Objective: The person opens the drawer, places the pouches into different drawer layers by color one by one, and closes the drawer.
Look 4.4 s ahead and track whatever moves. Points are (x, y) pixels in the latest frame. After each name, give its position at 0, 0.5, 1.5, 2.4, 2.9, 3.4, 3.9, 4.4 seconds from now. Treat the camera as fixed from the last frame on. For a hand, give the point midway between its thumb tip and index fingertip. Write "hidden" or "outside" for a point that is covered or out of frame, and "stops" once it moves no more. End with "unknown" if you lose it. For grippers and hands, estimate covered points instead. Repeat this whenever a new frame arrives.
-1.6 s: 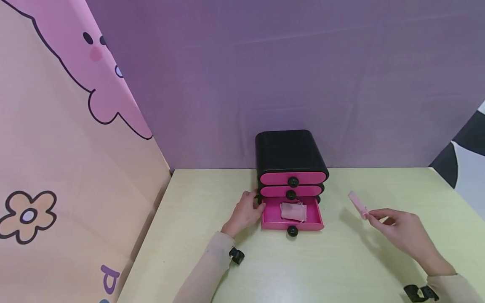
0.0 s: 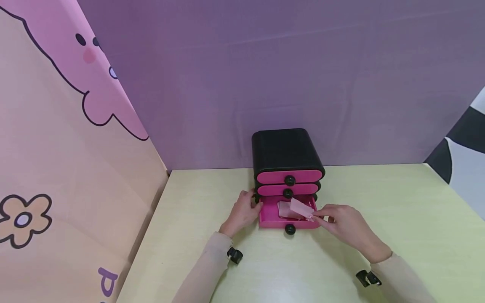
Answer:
pink drawstring pouch: (302, 209) (294, 207) (292, 205) (292, 205) (292, 205) (292, 205) hidden hidden
right hand: (320, 217) (312, 213) (303, 223) (297, 228) (297, 222) (297, 214) (296, 208) unknown

